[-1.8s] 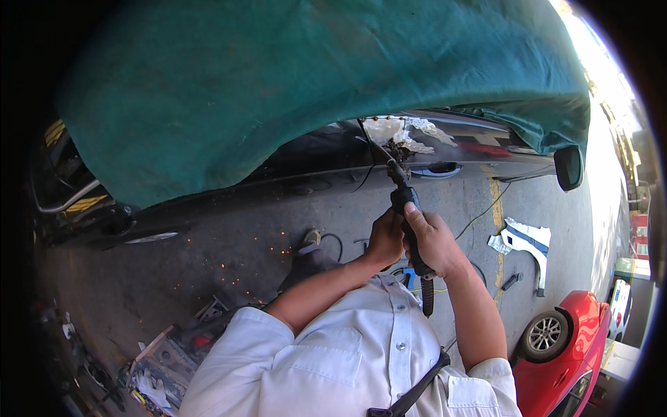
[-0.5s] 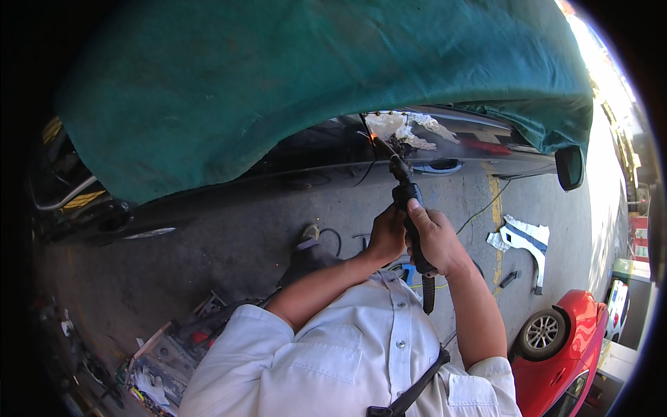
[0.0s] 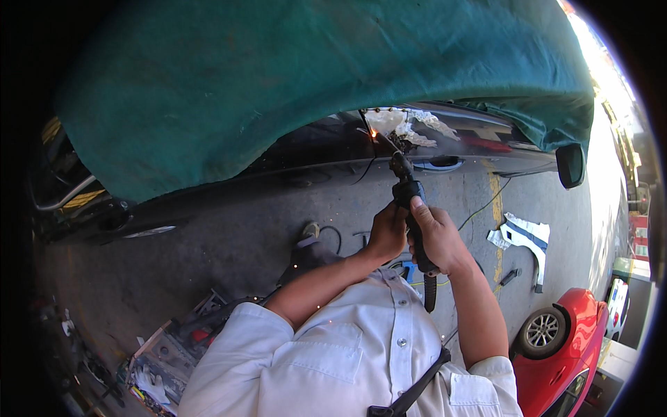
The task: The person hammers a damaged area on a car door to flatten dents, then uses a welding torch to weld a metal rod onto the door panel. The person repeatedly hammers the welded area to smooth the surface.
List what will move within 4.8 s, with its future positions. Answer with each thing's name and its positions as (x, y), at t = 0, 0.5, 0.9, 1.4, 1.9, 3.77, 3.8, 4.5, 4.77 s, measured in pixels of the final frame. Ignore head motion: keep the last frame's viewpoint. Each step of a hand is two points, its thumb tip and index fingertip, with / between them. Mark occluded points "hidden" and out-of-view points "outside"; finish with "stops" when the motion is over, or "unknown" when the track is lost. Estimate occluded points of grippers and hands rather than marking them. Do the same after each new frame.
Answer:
knobby metal ground rod with cable: (403, 153) (404, 153) (403, 152) (404, 152) (403, 153) (404, 153) (404, 153) (396, 167) (394, 166)

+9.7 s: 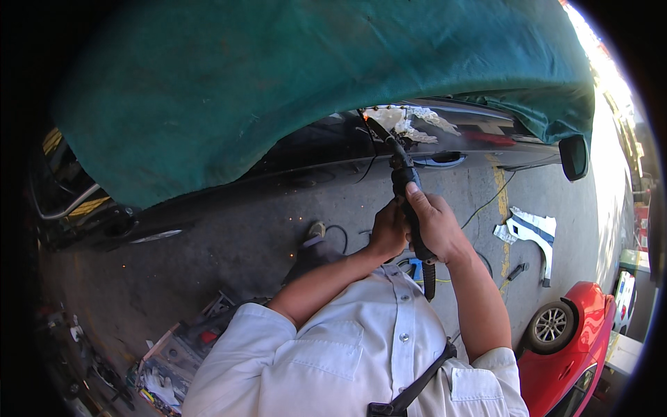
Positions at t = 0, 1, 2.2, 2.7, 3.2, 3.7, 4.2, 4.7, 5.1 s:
black welding torch: (405, 181) (406, 178) (408, 176) (417, 194) (408, 195) (408, 195) (408, 195) (407, 194) (413, 194)
right hand: (409, 183)/(406, 221) (410, 179)/(406, 214) (413, 177)/(406, 214) (422, 196)/(417, 228) (412, 199)/(412, 234) (412, 196)/(412, 231) (414, 195)/(413, 233) (410, 197)/(411, 230) (416, 197)/(411, 227)

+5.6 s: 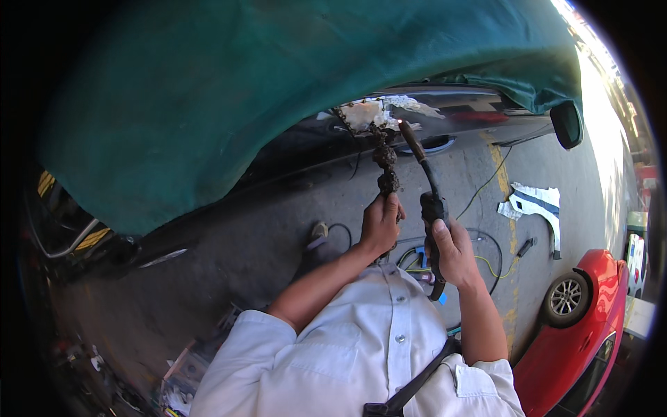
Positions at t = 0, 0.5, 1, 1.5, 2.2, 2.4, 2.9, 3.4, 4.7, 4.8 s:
black welding torch: (432, 207) (476, 253) (475, 258) (482, 276) (443, 303) (430, 300) (419, 288) (513, 288) (402, 231) (402, 231)
knobby metal ground rod with cable: (387, 172) (373, 183) (400, 215) (398, 222) (396, 215) (391, 203) stops
left hand: (393, 195)/(400, 210) (385, 203)/(399, 216) (417, 245)/(405, 248) (394, 235)/(390, 234) (413, 229)/(409, 210) (387, 247)/(386, 229) (314, 263)/(311, 253) (411, 302)/(415, 283) (382, 234)/(380, 224) (386, 227)/(385, 217)
right hand: (435, 218)/(430, 231) (480, 256)/(469, 263) (481, 259)/(473, 265) (481, 287)/(479, 285) (435, 317)/(443, 316) (423, 313)/(432, 311) (414, 299)/(420, 298) (510, 295)/(504, 283) (372, 265)/(375, 266) (380, 275)/(380, 278)

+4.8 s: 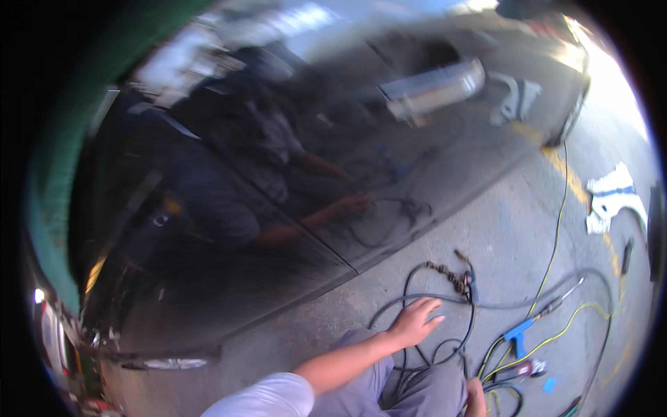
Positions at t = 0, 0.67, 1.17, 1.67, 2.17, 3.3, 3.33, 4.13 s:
metal body hammer: hidden (527, 394) (360, 175) (283, 177) (288, 177) (302, 188) (286, 176) (287, 144)
left hand: (441, 319)/(437, 304) (111, 116)/(115, 74) (128, 102)/(126, 68) (118, 105)/(121, 75) (111, 107)/(118, 80) stops
right hand: (456, 382)/(458, 385) outside (294, 355)/(359, 375) (150, 181)/(190, 208) (180, 180)/(214, 189) (179, 167)/(216, 173) (179, 174)/(216, 179) (171, 144)/(211, 156)

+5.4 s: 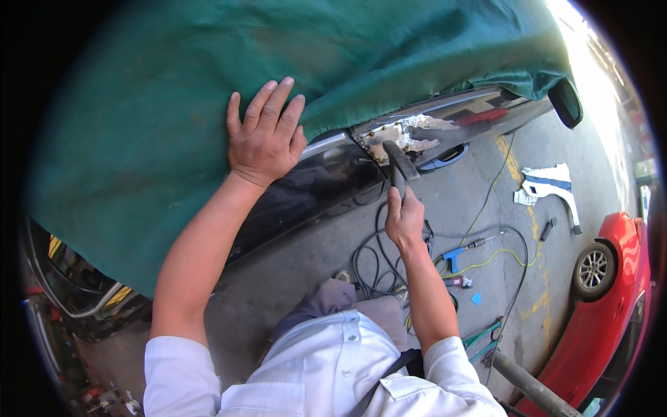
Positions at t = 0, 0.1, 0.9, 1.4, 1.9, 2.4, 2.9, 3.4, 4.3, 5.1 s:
metal body hammer: (398, 173) (409, 190) (379, 164) (380, 167) (402, 168) (412, 185) (398, 172) (378, 167) (395, 166) (385, 167)
left hand: (296, 124)/(300, 98) (297, 124)/(300, 99) (297, 124)/(300, 101) (298, 124)/(301, 102) (294, 123)/(297, 97) (330, 129)/(332, 84) (320, 104)/(318, 97) (319, 105)/(319, 102) (318, 105)/(325, 107) (320, 104)/(325, 107)
right hand: (389, 191)/(393, 192) (388, 193)/(390, 193) (373, 182)/(381, 189) (371, 181)/(378, 186) (394, 180)/(394, 199) (393, 192)/(400, 194) (382, 185)/(394, 173) (370, 179)/(382, 171) (381, 175)/(391, 170) (374, 181)/(381, 171)

